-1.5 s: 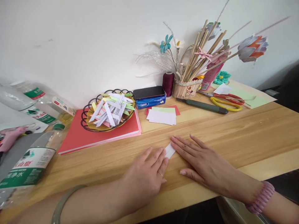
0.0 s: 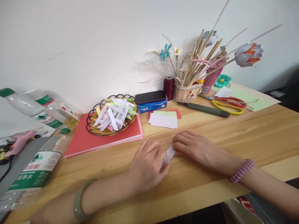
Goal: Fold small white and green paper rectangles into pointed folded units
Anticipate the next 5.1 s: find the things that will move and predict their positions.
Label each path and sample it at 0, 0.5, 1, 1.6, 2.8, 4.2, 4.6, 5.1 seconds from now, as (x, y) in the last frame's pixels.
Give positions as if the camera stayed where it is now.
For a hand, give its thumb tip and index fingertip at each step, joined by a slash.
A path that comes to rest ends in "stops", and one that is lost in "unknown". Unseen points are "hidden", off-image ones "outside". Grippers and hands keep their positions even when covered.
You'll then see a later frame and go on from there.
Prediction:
white folded paper strip: (168, 156) (167, 154) (169, 152) (165, 155) (159, 142) (151, 154) (155, 153) (155, 153)
left hand: (167, 160)/(166, 158) (162, 154)/(163, 156) (162, 158)/(168, 152) (162, 160)/(165, 156) (164, 142)/(157, 145) (160, 137)/(165, 160) (163, 139)/(162, 161) (161, 139)/(162, 162)
right hand: (176, 151)/(176, 153) (169, 146)/(176, 147) (172, 143)/(178, 142) (173, 161)/(162, 147) (157, 134)/(161, 140) (158, 142)/(161, 146) (158, 143)/(162, 147) (160, 138)/(163, 148)

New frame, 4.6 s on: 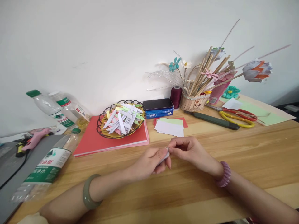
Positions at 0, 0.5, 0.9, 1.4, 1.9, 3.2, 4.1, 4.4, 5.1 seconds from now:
white folded paper strip: (161, 160) (161, 160) (160, 163) (163, 158) (170, 136) hidden hidden hidden hidden
left hand: (170, 147)/(168, 169) (169, 147)/(168, 170) (171, 148)/(175, 166) (174, 153)/(169, 167) (158, 136)/(162, 143) (169, 161)/(171, 165) (167, 149)/(168, 152) (165, 136)/(166, 129) (167, 129)/(165, 125)
right hand: (165, 150)/(168, 155) (167, 146)/(170, 155) (168, 142)/(173, 149) (169, 140)/(174, 147) (181, 127)/(184, 136) (153, 128)/(150, 114) (170, 128)/(166, 122) (181, 129)/(171, 127) (179, 123)/(174, 119)

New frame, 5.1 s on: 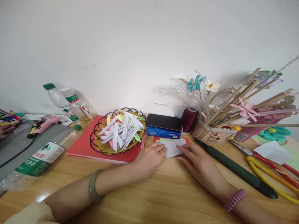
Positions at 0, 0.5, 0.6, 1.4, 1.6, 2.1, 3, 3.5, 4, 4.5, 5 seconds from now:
white paper rectangle: (173, 148) (171, 149) (174, 150) (175, 183) (175, 183) (176, 185) (174, 182) (184, 182) (171, 181) (176, 179) (174, 178)
left hand: (165, 156)/(165, 149) (162, 149)/(161, 151) (164, 157)/(165, 155) (159, 178)/(162, 178) (158, 178)/(160, 175) (157, 177)/(159, 175) (162, 176)/(169, 181) (167, 198)/(174, 184) (171, 219)/(163, 185) (176, 209)/(176, 184) (172, 204)/(171, 182)
right hand: (182, 156)/(177, 147) (185, 156)/(179, 148) (192, 166)/(179, 155) (191, 182)/(189, 181) (191, 180)/(190, 177) (192, 180)/(187, 172) (182, 208)/(172, 185) (181, 221)/(171, 189) (183, 223)/(175, 187) outside/(187, 190) outside/(180, 188)

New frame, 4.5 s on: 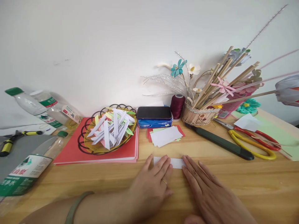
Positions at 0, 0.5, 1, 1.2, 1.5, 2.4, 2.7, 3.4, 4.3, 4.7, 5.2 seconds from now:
white paper rectangle: (173, 163) (171, 163) (169, 163) (170, 164) (171, 164) (164, 170) (163, 174) (167, 175) (174, 158) stops
left hand: (175, 189)/(173, 167) (171, 185)/(168, 167) (157, 186)/(156, 167) (155, 185)/(156, 167) (154, 182)/(154, 167) (167, 179)/(163, 185) (171, 177)/(167, 187) (165, 169)/(171, 174) (162, 177)/(164, 172) (164, 175)/(165, 177) (164, 179)/(164, 179)
right hand: (179, 221)/(183, 169) outside/(176, 170) outside/(183, 172) (192, 211)/(188, 170) (192, 169)/(187, 167) (170, 175)/(164, 155) (172, 173)/(166, 161) (186, 185)/(169, 177) (176, 176)/(175, 180) (175, 169)/(178, 177) (175, 167)/(178, 175)

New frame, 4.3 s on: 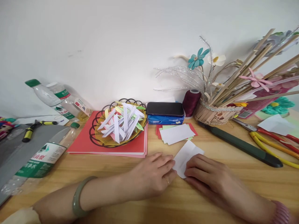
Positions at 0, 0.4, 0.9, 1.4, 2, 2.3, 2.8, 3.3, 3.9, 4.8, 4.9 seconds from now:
white paper rectangle: (186, 158) (185, 156) (185, 156) (186, 156) (184, 156) (184, 157) (182, 180) (181, 182) stops
left hand: (173, 176)/(175, 171) (175, 175)/(175, 176) (175, 178)/(174, 178) (176, 180)/(180, 173) (176, 180)/(178, 176) (176, 178)/(176, 174) (171, 162)/(165, 162) (173, 162)/(172, 162) (171, 160)/(169, 161) (172, 163)/(170, 161) (173, 164)/(171, 163)
right hand: (189, 177)/(187, 180) (187, 169)/(190, 177) (187, 167)/(190, 176) (187, 166)/(188, 174) (187, 166)/(191, 169) (190, 165)/(188, 165) (185, 203)/(170, 186) (185, 194)/(171, 185) (182, 182)/(177, 170) (182, 181)/(178, 173) (182, 182)/(179, 174)

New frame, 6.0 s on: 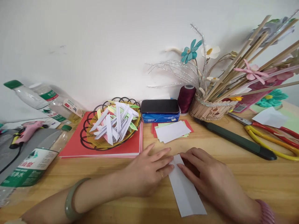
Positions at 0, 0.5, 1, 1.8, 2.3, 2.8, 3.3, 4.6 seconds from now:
white paper rectangle: (185, 187) (184, 189) (183, 189) (182, 189) (183, 189) (183, 191) (183, 190) (184, 157)
left hand: (162, 176)/(174, 166) (163, 172)/(174, 164) (164, 172)/(173, 165) (166, 173)/(174, 167) (168, 172)/(174, 168) (165, 171)/(174, 168) (165, 172)/(174, 168) (168, 174)/(174, 170)
right hand: (183, 162)/(181, 161) (186, 169)/(179, 168) (189, 174)/(177, 170) (187, 177)/(178, 172) (184, 170)/(174, 166) (183, 170)/(175, 171) (189, 175)/(178, 168) (191, 173)/(188, 173)

